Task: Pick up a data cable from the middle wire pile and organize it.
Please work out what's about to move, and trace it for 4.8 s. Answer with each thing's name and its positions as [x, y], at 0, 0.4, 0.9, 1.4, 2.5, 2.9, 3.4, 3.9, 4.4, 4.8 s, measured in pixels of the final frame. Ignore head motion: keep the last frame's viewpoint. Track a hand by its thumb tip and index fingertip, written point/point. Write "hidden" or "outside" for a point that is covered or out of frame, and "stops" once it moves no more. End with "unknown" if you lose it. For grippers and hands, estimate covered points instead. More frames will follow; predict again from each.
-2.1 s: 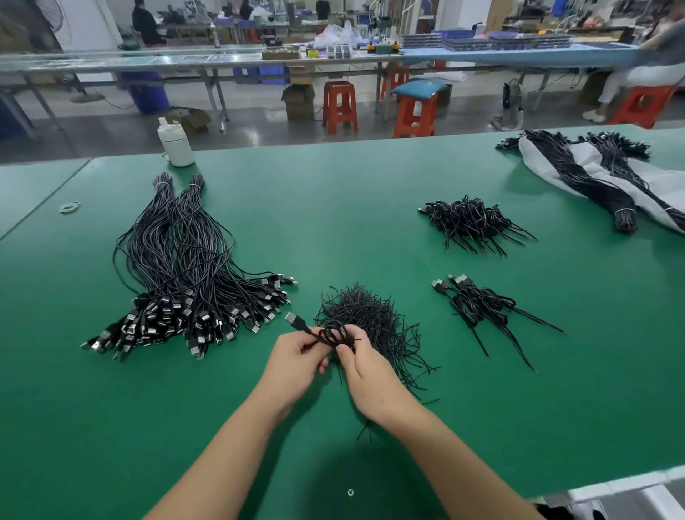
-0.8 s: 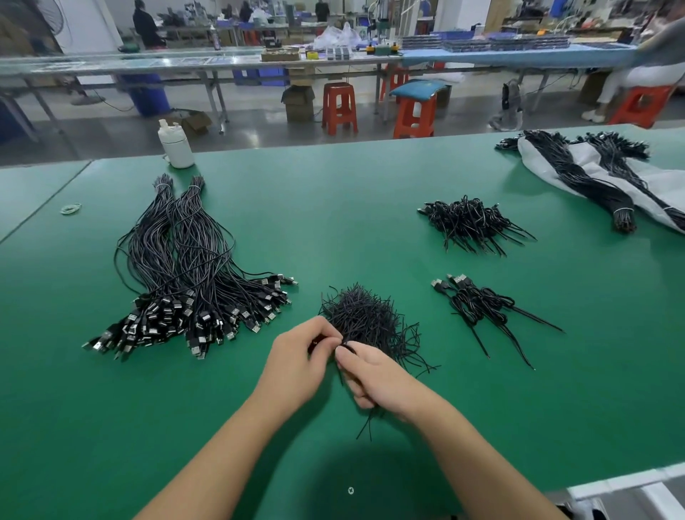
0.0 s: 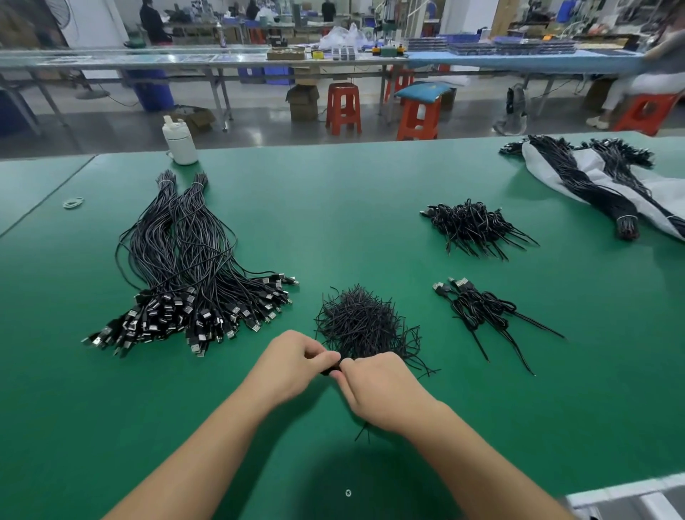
black USB data cable: [334, 367] [338, 373] [327, 376] [331, 376] [339, 340] [341, 339] [339, 334] [355, 354] [447, 302] [449, 300]
black twist tie: hidden hidden hidden [328, 361] [326, 332] [336, 334] [331, 330] hidden hidden hidden
left hand: [339, 352]/[329, 375] [334, 370]/[336, 382] [324, 363]/[320, 372] [328, 366]/[327, 366] [321, 337]/[324, 342] [329, 340]/[328, 341] [322, 331]/[324, 336] [328, 338]/[338, 340] [270, 343]/[274, 334] [272, 343]/[274, 340]
right hand: [332, 370]/[349, 377] [332, 373]/[348, 377] [336, 371]/[344, 358] [349, 354]/[333, 350] [333, 347]/[324, 331] [338, 328]/[332, 327] [336, 338]/[329, 333] [345, 334]/[345, 360] [452, 308]/[458, 316] [431, 314]/[429, 311]

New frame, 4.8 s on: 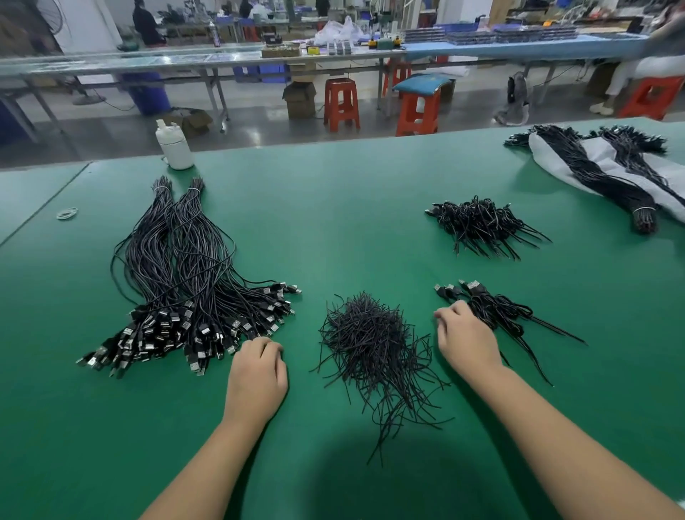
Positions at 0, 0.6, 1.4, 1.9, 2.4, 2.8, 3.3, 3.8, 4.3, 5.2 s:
black USB data cable: hidden hidden hidden hidden [281, 332] [332, 380] [336, 322] [322, 332] [331, 392] [307, 376]
left hand: [276, 359]/[278, 355] [258, 320]/[257, 297] [245, 308]/[260, 295] [233, 315]/[239, 300] [290, 340]/[285, 355] [341, 357]/[344, 370] [338, 317]/[348, 322] [326, 316]/[360, 314] [337, 398]/[333, 436] [314, 383]/[321, 415]
right hand: [443, 322]/[440, 318] [437, 327]/[428, 328] [437, 329]/[428, 329] [437, 329]/[429, 331] [436, 322]/[427, 332] [446, 311]/[431, 333] [345, 335]/[336, 359] [335, 345]/[328, 373] [331, 377]/[340, 404] [318, 356]/[318, 380]

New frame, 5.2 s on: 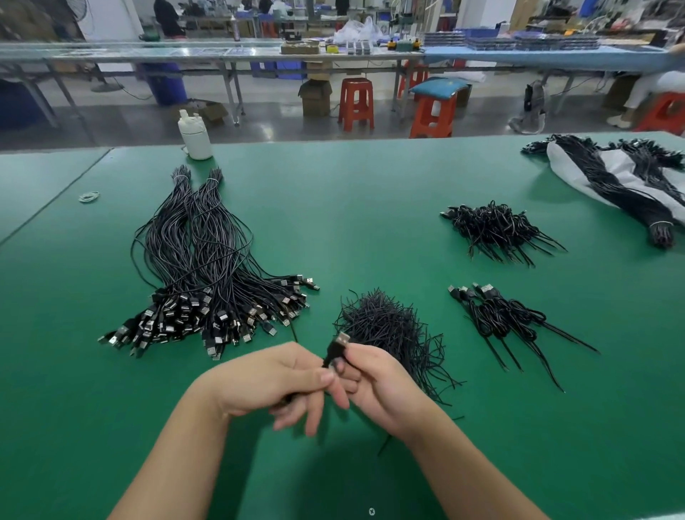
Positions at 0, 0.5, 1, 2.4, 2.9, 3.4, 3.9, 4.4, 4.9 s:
black USB data cable: [327, 365] [291, 330] [314, 354] [338, 353] [341, 363] [341, 369] [353, 349] [350, 348] [364, 331]
left hand: [335, 371]/[339, 403] [273, 303]/[303, 297] [323, 360]/[331, 385] [349, 328]/[370, 344] [358, 336]/[367, 363] [355, 348]/[367, 372] [353, 327]/[339, 347] [352, 332]/[344, 342] [353, 332]/[349, 323]
right hand: [338, 346]/[337, 369] [334, 353]/[330, 378] [340, 331]/[340, 355] [321, 371]/[322, 347] [329, 382]/[344, 373] [329, 388]/[336, 368] [352, 355]/[360, 364] [345, 351]/[339, 341] [366, 338]/[369, 359]

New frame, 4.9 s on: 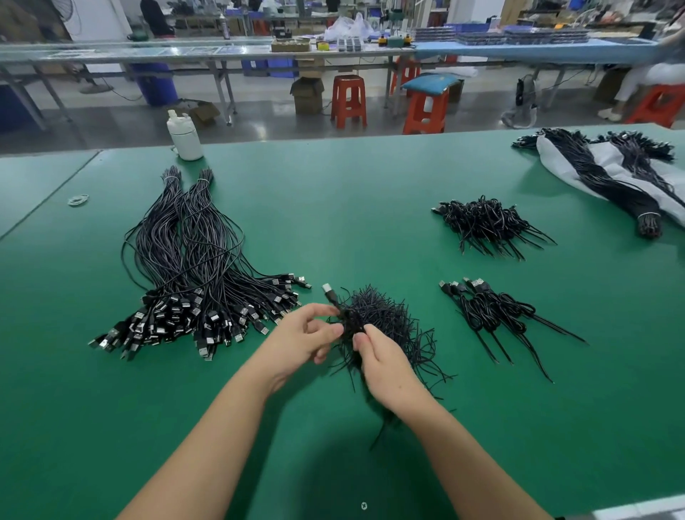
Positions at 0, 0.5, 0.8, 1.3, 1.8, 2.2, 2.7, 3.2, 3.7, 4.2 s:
black USB data cable: [354, 327] [361, 329] [360, 330] [342, 336] [350, 339] [348, 353] [342, 368] [350, 369] [348, 367] [343, 336]
left hand: [343, 329]/[339, 320] [325, 346]/[320, 351] [318, 350]/[320, 352] [332, 347]/[340, 346] [335, 346]/[341, 351] [339, 343]/[345, 350] [348, 350]/[338, 362] [348, 361]/[353, 366] [347, 359]/[351, 362] [316, 332]/[318, 337]
right hand: [356, 334]/[359, 355] [368, 337]/[367, 357] [367, 337]/[366, 357] [346, 346]/[346, 362] [351, 345]/[352, 369] [345, 362]/[354, 376] [342, 374]/[361, 387] [345, 372]/[357, 377] [348, 368]/[357, 368] [366, 342]/[360, 327]

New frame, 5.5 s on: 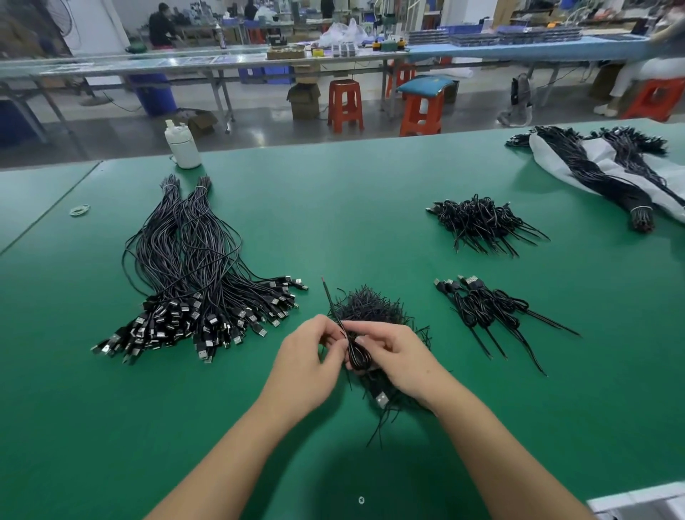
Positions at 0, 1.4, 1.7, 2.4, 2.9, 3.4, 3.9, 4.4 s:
black USB data cable: [359, 353] [354, 341] [360, 352] [361, 346] [421, 302] [443, 294] [451, 300] [451, 300]
left hand: [341, 340]/[343, 344] [339, 334]/[342, 337] [345, 339]/[347, 342] [334, 344]/[349, 343] [309, 331]/[307, 319] [285, 342]/[285, 335] [287, 341]/[286, 322] [274, 320]/[280, 314]
right hand: [357, 338]/[338, 324] [352, 330]/[347, 337] [354, 329]/[350, 324] [359, 332]/[361, 359] [418, 301]/[421, 318] [440, 302]/[461, 311] [423, 306]/[429, 329] [423, 306]/[429, 330]

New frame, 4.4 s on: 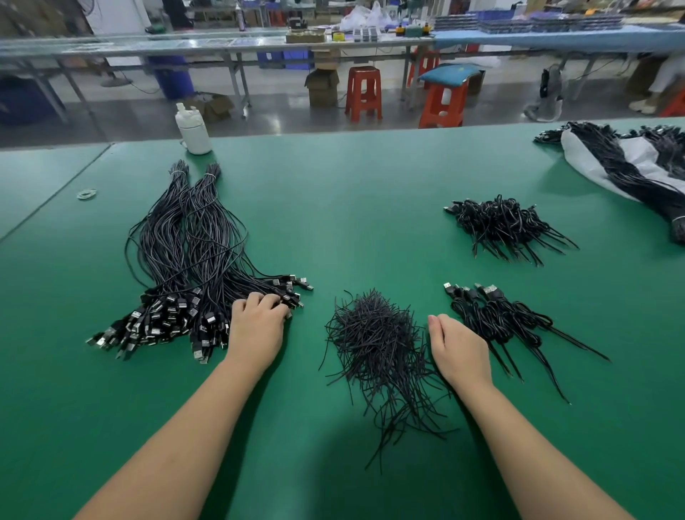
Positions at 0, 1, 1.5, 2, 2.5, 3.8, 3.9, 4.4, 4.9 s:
black USB data cable: hidden [377, 343] [357, 338] [337, 340] [323, 385] [320, 378] [320, 374] [294, 357] [323, 357]
left hand: [275, 321]/[282, 316] [356, 325]/[360, 322] [364, 322]/[394, 319] [329, 295]/[370, 298] [325, 395]/[325, 436] [300, 357]/[314, 394] [309, 397]/[315, 425] [242, 293]/[267, 289] [314, 345]/[330, 361]
right hand: [435, 317]/[441, 344] [384, 328]/[352, 352] [359, 338]/[357, 370] [345, 355]/[337, 392] [335, 365]/[349, 395] [336, 360]/[342, 390] [334, 359]/[338, 387] [338, 373]/[340, 402] [329, 355]/[330, 385]

